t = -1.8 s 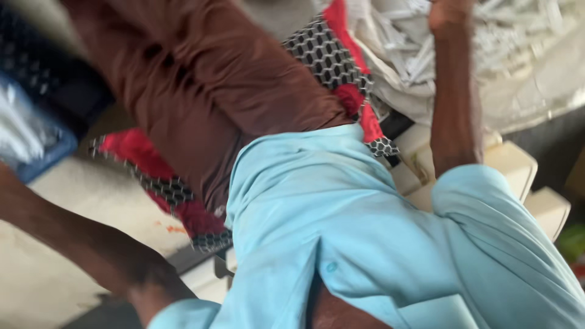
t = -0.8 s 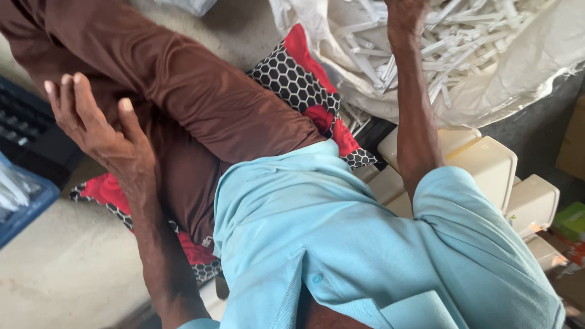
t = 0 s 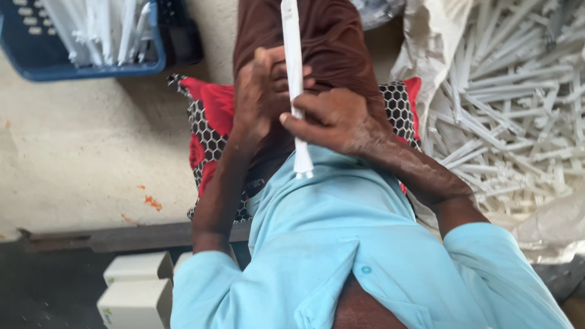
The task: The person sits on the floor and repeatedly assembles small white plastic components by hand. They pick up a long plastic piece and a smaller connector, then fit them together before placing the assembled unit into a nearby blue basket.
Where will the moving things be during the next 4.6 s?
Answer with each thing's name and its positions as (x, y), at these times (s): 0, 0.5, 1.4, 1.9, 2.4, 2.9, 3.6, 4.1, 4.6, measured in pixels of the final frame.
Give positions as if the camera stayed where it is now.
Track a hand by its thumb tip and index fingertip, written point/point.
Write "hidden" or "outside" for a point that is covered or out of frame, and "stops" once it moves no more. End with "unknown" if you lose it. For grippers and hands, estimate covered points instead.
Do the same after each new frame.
long white plastic piece: (295, 84) (261, 74) (294, 73) stops
small white plastic connector: hidden (407, 51) (394, 53) (359, 58) (359, 61) stops
left hand: (261, 54)/(290, 47) (275, 73)/(262, 44) (318, 62)/(308, 62) (322, 70)/(303, 69) (324, 74)/(301, 73) stops
right hand: (299, 130)/(307, 124) (410, 42)/(431, 24) (395, 56)/(396, 52) (363, 60)/(365, 53) (361, 60)/(367, 58) (361, 54)/(364, 66) (365, 58)/(367, 74) stops

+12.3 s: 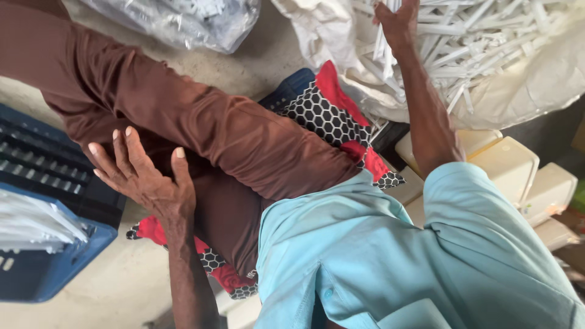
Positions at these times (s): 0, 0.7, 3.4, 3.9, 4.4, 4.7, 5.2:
bunch of long white plastic pieces: hidden (298, 169) (153, 193) (154, 185) (154, 181) (164, 191) (197, 210)
handful of small white connectors: hidden hidden hidden hidden hidden (246, 21) (295, 98)
left hand: (180, 150)/(131, 134) (253, 196)/(225, 157) (166, 191)/(162, 189) (167, 183)/(160, 181) (168, 183)/(159, 176) (182, 198)/(168, 190) (211, 213)/(198, 214)

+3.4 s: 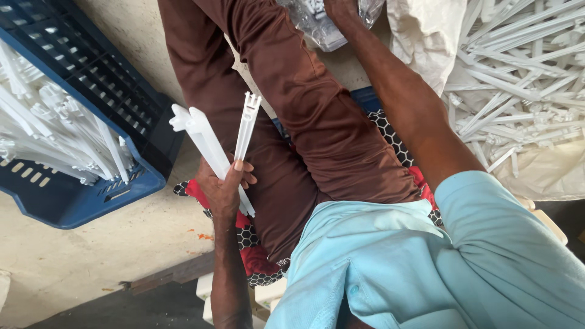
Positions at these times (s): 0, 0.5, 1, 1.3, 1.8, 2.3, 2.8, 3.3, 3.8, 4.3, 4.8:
bunch of long white plastic pieces: (224, 157) (229, 149) (231, 146) (245, 158) (269, 186) (277, 189) (277, 187) (274, 168) stops
handful of small white connectors: hidden hidden hidden (379, 26) (394, 111) (403, 132) (393, 141) (388, 139) (388, 137) (377, 129) (387, 137)
left hand: (238, 159)/(231, 155) (243, 151)/(233, 147) (243, 152)/(235, 143) (259, 170)/(247, 159) (280, 193)/(266, 190) (287, 194)/(270, 194) (288, 190)/(269, 191) (284, 174)/(268, 170) (285, 172)/(270, 168) stops

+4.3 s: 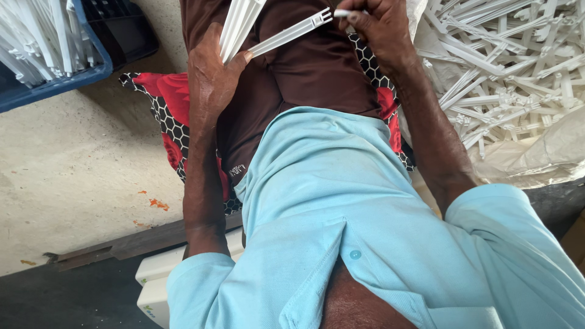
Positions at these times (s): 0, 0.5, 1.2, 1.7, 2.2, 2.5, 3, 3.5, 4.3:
handful of small white connectors: (347, 16) (357, 36) (345, 16) (334, 19) (331, 18) (335, 17) (330, 21) stops
right hand: (346, 16)/(343, 16) (357, 33)/(350, 21) (348, 12)/(354, 13) (339, 19)/(344, 14) (336, 12)/(343, 23) (344, 4)/(343, 27) (340, 9)/(340, 30) (339, 17)/(340, 30) (346, 16)/(348, 29)

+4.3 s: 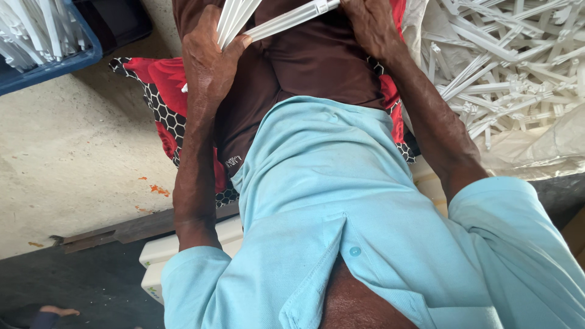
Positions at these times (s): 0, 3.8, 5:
right hand: outside/(351, 10) (358, 6)/(354, 17) outside/(361, 9)

